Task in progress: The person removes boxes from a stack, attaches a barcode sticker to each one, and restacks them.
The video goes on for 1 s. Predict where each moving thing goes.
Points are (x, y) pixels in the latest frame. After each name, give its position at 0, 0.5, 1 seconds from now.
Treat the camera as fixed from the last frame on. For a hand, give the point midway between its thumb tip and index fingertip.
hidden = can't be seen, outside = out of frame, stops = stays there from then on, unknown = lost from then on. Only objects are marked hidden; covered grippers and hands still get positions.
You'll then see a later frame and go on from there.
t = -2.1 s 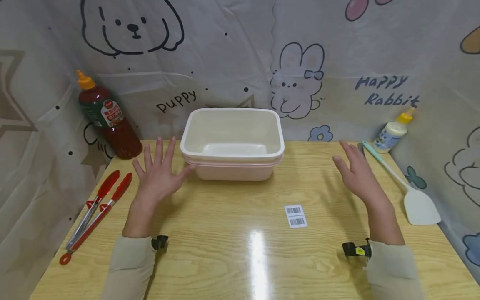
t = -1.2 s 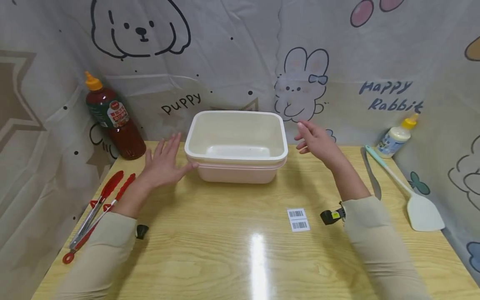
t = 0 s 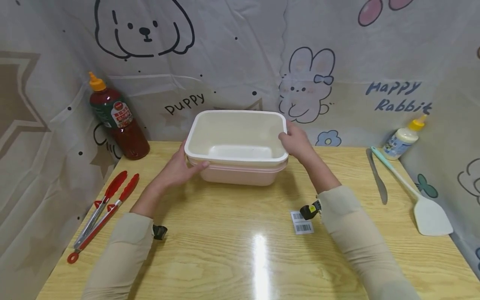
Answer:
white plastic box: (237, 140) (236, 131) (258, 103)
pink plastic box: (239, 175) (239, 173) (238, 163)
right hand: (280, 127) (282, 112) (308, 84)

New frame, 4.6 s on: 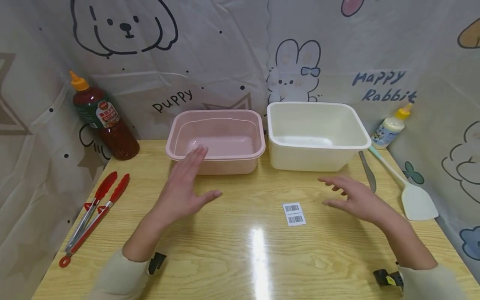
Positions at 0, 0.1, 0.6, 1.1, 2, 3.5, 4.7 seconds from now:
barcode sticker: (292, 208) (292, 208) (291, 208) hidden hidden (239, 184) (242, 180)
light blue sticker backing sheet: (294, 214) (294, 214) (292, 214) (282, 209) (261, 192) (242, 190) (242, 190)
left hand: (214, 169) (222, 174) (238, 181) unknown
right hand: (319, 188) (311, 197) (290, 211) (279, 209) (257, 194) (241, 182) (245, 178)

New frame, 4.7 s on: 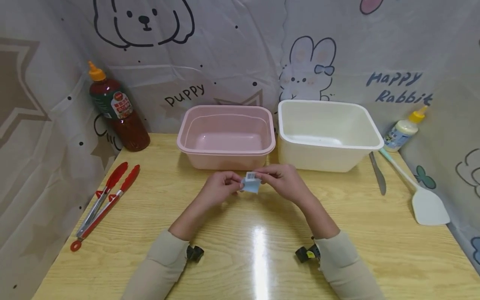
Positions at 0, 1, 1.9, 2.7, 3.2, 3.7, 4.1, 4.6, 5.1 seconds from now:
barcode sticker: (251, 176) (259, 167) (238, 172) (229, 165) (226, 163) stops
light blue sticker backing sheet: (251, 186) (249, 191) (251, 207) stops
left hand: (243, 184) (240, 192) (231, 171) (223, 167) (221, 164) (221, 163) stops
right hand: (255, 174) (261, 166) (242, 171) (238, 169) (233, 169) (237, 169) (233, 167) stops

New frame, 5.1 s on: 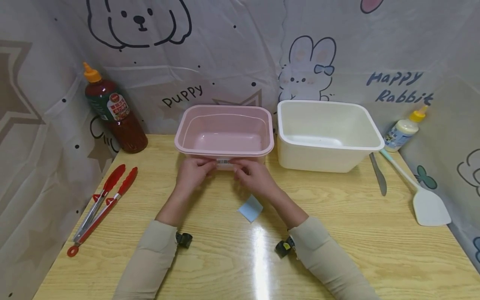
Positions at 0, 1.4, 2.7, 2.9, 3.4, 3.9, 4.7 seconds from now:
left hand: (217, 162) (220, 163) (226, 162) (223, 163) (220, 163) (224, 163) (237, 173)
right hand: (231, 165) (232, 167) (229, 167) (232, 168) (233, 168) (231, 166) (251, 191)

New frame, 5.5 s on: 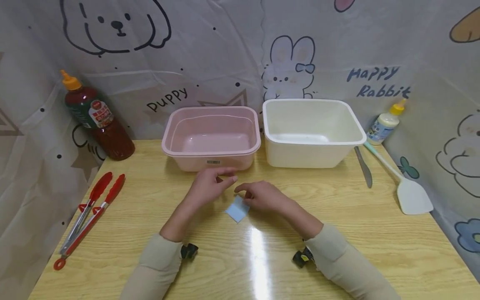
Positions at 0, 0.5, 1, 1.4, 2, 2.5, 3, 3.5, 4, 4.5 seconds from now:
barcode sticker: hidden hidden hidden hidden (253, 171) (254, 168) (256, 172) (253, 175) (255, 178) (262, 168)
light blue sticker backing sheet: (238, 209) (253, 187) (261, 181) (259, 189) (254, 177) (255, 176) (256, 178) (255, 183) (257, 187) (259, 178)
left hand: (237, 174) (243, 171) (254, 174) (254, 182) (246, 175) (249, 177) (250, 175) (251, 178) stops
right hand: (239, 195) (258, 177) (260, 174) (257, 177) (260, 164) (257, 168) (255, 171) (254, 176) (256, 181) (266, 172)

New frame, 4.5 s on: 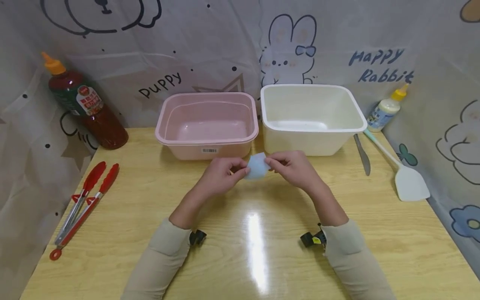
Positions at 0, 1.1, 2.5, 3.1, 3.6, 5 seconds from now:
barcode sticker: (260, 157) (267, 151) (297, 148) (305, 145) (311, 147) (312, 143)
light blue sticker backing sheet: (257, 168) (251, 192) (251, 192) (251, 192) hidden hidden
left hand: (249, 170) (246, 166) (287, 152) (295, 150) (304, 154) (303, 149)
right hand: (264, 162) (271, 151) (303, 147) (310, 145) (316, 147) (317, 144)

